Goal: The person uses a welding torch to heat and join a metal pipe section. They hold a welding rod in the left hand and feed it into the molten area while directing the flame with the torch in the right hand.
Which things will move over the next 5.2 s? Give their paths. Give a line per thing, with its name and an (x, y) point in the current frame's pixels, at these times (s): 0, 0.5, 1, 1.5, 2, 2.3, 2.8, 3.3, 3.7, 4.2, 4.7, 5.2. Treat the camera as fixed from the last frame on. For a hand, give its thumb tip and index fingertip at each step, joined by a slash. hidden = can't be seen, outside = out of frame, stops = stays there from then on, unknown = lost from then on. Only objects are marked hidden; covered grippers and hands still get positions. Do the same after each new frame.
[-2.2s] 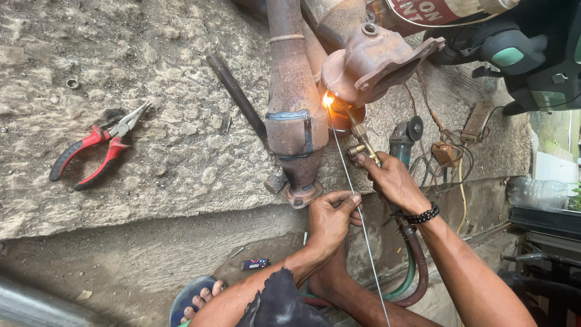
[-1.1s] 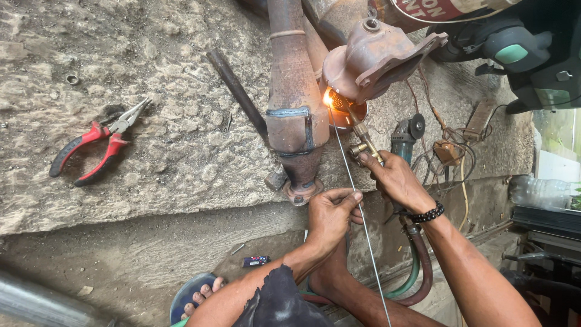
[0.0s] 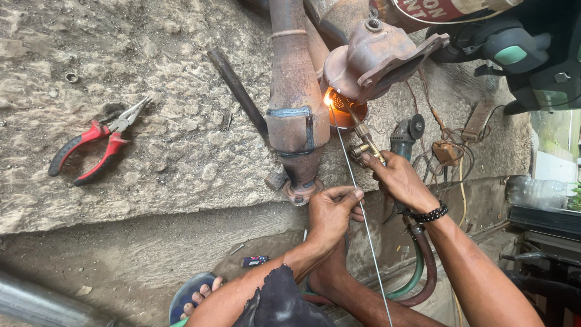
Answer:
left hand: (358, 190)/(360, 189) (359, 190)/(360, 188) (358, 190)/(359, 188) (359, 188)/(359, 186) (359, 187)/(359, 184) (358, 186)/(358, 184) (356, 183)/(357, 180) (358, 183)/(358, 181) (357, 183)/(357, 180) (358, 181)/(358, 179) stops

